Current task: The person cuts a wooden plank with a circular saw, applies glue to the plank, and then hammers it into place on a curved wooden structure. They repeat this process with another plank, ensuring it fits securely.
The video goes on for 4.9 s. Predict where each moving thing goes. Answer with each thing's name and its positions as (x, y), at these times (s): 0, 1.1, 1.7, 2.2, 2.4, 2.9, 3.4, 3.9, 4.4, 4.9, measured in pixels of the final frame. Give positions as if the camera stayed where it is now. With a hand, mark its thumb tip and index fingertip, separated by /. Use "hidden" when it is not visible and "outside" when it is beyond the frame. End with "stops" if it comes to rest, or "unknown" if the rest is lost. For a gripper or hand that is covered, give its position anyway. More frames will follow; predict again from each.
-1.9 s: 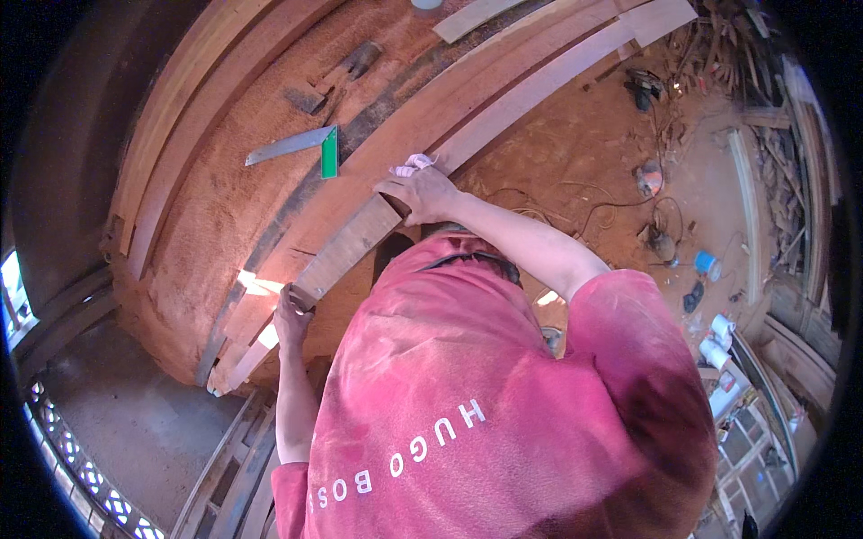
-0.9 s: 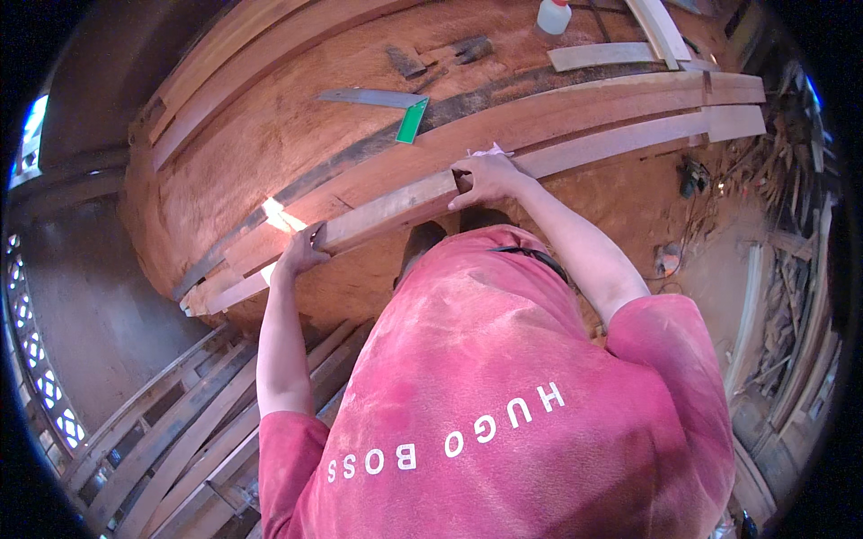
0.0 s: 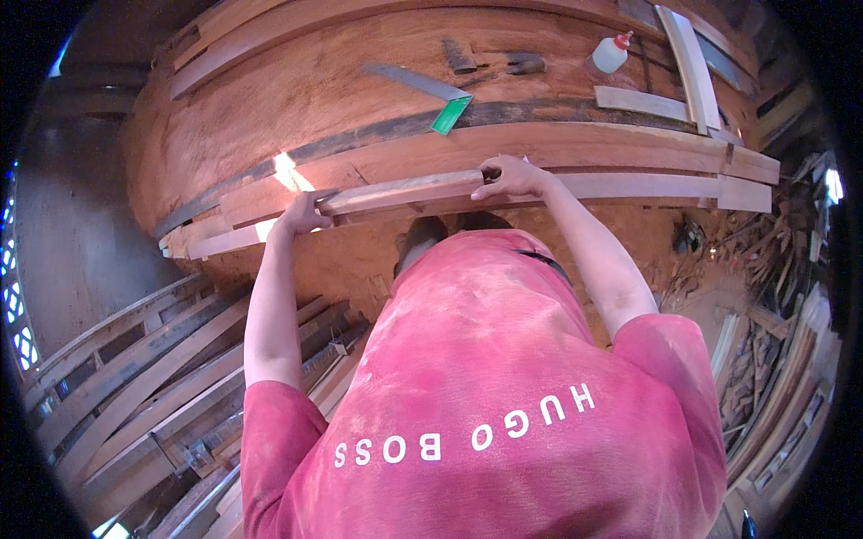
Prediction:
short wooden plank: (402, 193) (412, 192) (417, 194) (416, 190) (403, 187) (367, 217) (391, 218) (386, 233) (456, 273) (359, 185)
left hand: (326, 225)/(334, 189) (335, 223)/(340, 186) (347, 224)/(342, 188) (345, 223)/(341, 182) (331, 225)/(334, 182) (354, 242)/(375, 205) (327, 242)/(344, 208) (274, 271)/(276, 218) (342, 360)/(315, 318) (248, 185)/(246, 153)
right hand: (477, 202)/(483, 181) (493, 206)/(489, 162) (504, 205)/(497, 161) (501, 207)/(501, 160) (480, 205)/(494, 156) (316, 286)/(336, 207) (369, 280)/(438, 197) (575, 232)/(550, 200) (524, 227)/(485, 206) (490, 230)/(455, 228)

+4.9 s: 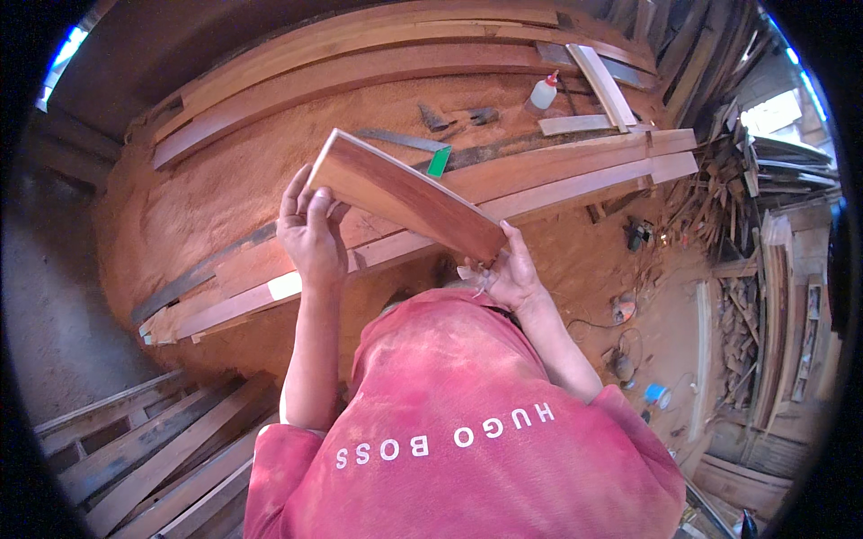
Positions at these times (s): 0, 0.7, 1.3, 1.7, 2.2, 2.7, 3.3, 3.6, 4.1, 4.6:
short wooden plank: (409, 197) (394, 220) (422, 231) (423, 233) (413, 242) (422, 234) stops
left hand: (318, 190)/(307, 168) (293, 239)/(299, 225) (369, 285)/(354, 242) (364, 275)/(358, 243) (357, 279)/(350, 246) (367, 277)/(358, 244) (361, 276)/(355, 243) (361, 273)/(354, 241) (356, 274)/(352, 242) (419, 261)/(415, 212)
right hand: (509, 222)/(474, 237) (481, 237)/(475, 223) (499, 198)/(478, 188) (485, 213)/(474, 192) (477, 240)/(464, 205) (484, 231)/(470, 196) (481, 234)/(469, 197) (480, 234)/(467, 198) (482, 233)/(467, 197) (477, 239)/(460, 203)

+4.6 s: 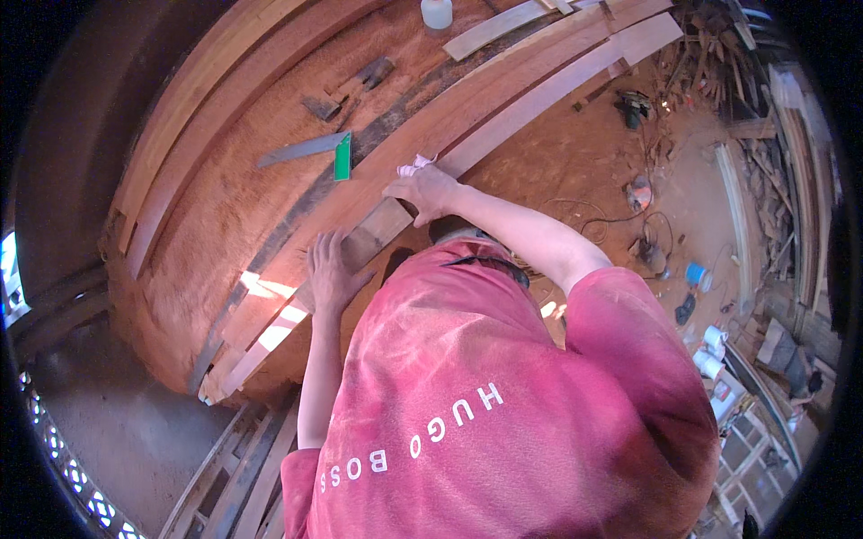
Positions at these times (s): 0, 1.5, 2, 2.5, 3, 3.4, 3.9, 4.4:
short wooden plank: (356, 248) (353, 251) (301, 293) (300, 312) (320, 339) (387, 361) (424, 368) (410, 360)
white glue bottle with red cap: (436, 11) (436, 11) (445, 13) (444, 6) (402, 64) (341, 233) (322, 270) (320, 273)
left hand: (367, 272)/(339, 230) (372, 265)/(358, 222) (287, 299)/(287, 269) (251, 333)/(252, 290) (280, 342)/(293, 322) (360, 348)/(371, 344) (414, 369)/(425, 367) (405, 363)/(410, 357)
right hand: (420, 223)/(386, 192) (409, 171)/(401, 143) (433, 28)/(449, 10) (429, 17)/outside (414, 90)/(406, 47) (376, 222)/(338, 208) (352, 250)/(322, 245) (349, 255)/(322, 248)

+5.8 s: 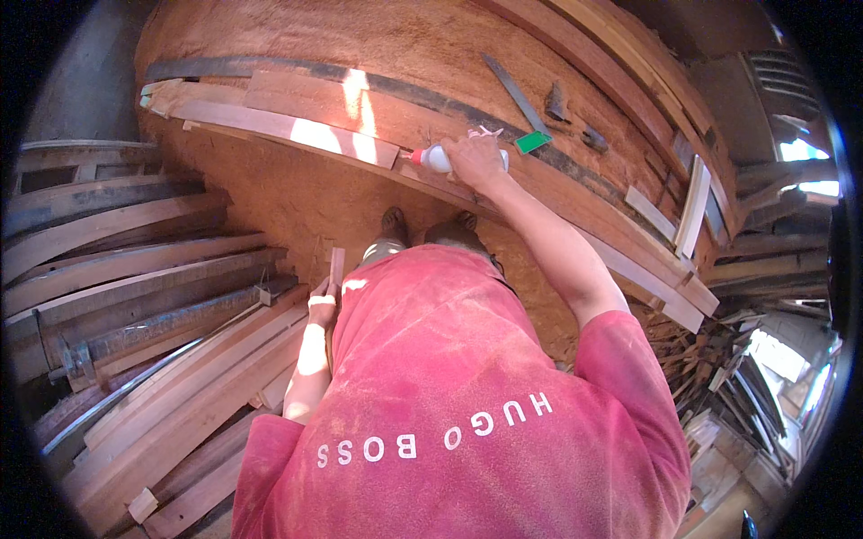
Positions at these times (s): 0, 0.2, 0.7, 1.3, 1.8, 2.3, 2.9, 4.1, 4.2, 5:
short wooden plank: (334, 286) (335, 285) (335, 283) (334, 282) (335, 279) (331, 280) (338, 268) (329, 274) (330, 274) (338, 262)
white glue bottle with red cap: (446, 159) (446, 166) (445, 166) (444, 167) (448, 204) (450, 232) (506, 264) (417, 217) (420, 218) (494, 257)
left hand: (332, 283)/(337, 278) (335, 281)/(341, 280) (333, 280)/(337, 274) (332, 277)/(337, 273) (333, 277)/(336, 273) (332, 282)/(332, 274) (339, 265)/(337, 259) (330, 273)/(330, 268) (329, 275)/(329, 269) (338, 259)/(336, 256)
right hand: (451, 167)/(453, 152) (451, 173)/(452, 157) (452, 176)/(453, 157) (446, 184)/(453, 158) (436, 211)/(451, 188) (436, 227)/(458, 222) (498, 256)/(513, 258) (413, 198)/(424, 215) (417, 199)/(426, 217) (501, 234)/(491, 249)

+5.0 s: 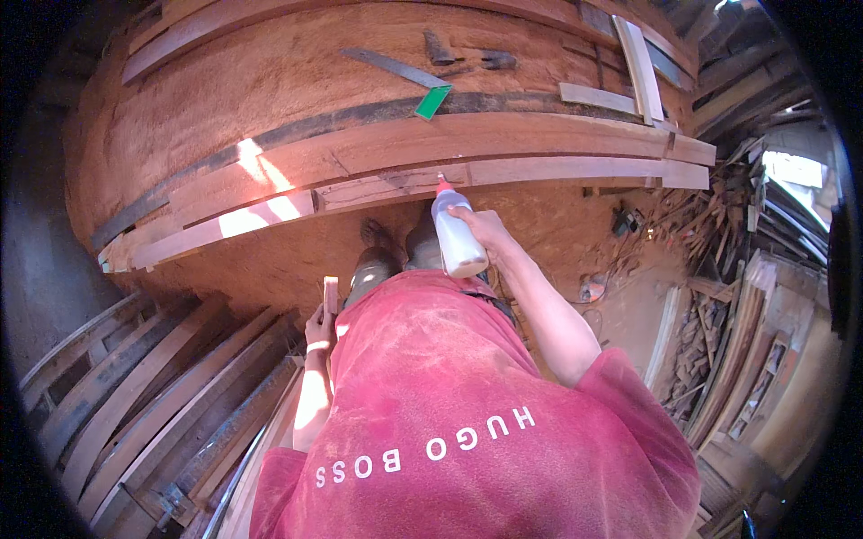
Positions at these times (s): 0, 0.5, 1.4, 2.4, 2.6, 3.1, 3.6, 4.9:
short wooden plank: (330, 307) (328, 303) (326, 305) (329, 298) (331, 296) (343, 298) (378, 324) (393, 188)
white glue bottle with red cap: (456, 232) (441, 223) (443, 237) (436, 236) (454, 220) (541, 109) (556, 45) (553, 42)
left hand: (328, 306)/(327, 302) (328, 303)/(325, 300) (325, 306)/(321, 300) (327, 301)/(325, 299) (330, 300)/(328, 297) (342, 298)/(339, 294) (380, 331)/(375, 327) (425, 206)/(442, 157)
right hand: (449, 209)/(450, 225) (450, 197)/(441, 211) (451, 214)/(441, 229) (427, 223)/(435, 224) (452, 242)/(461, 205) (526, 133)/(541, 95) (541, 52)/(563, 44) (546, 122)/(549, 117)

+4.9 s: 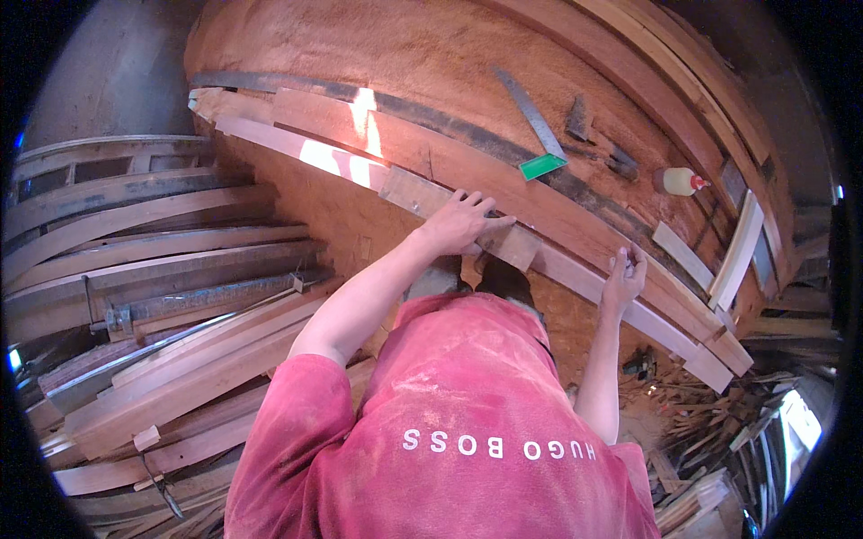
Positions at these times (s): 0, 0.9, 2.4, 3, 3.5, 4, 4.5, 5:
short wooden plank: (458, 217) (484, 214) (484, 220) (472, 222) (465, 224) (454, 232) (391, 215) (391, 215)
hatchet-like hammer with dark handle: (581, 120) (581, 120) (619, 212) (552, 262) (539, 260) (542, 269) (422, 187) (414, 189)
left hand: (474, 249)/(515, 219) (462, 242)/(501, 214) (461, 238)/(503, 210) (465, 239)/(504, 211) (469, 238)/(508, 210) (470, 231)/(471, 193) (331, 195)/(336, 191) (333, 166)/(329, 155)
right hand: (623, 249)/(629, 245) (615, 178)/(622, 168) (642, 227)/(645, 212) (558, 276)/(563, 253) (552, 276)/(554, 256) (548, 282)/(553, 260) (440, 210)/(447, 193) (437, 216)/(449, 198)

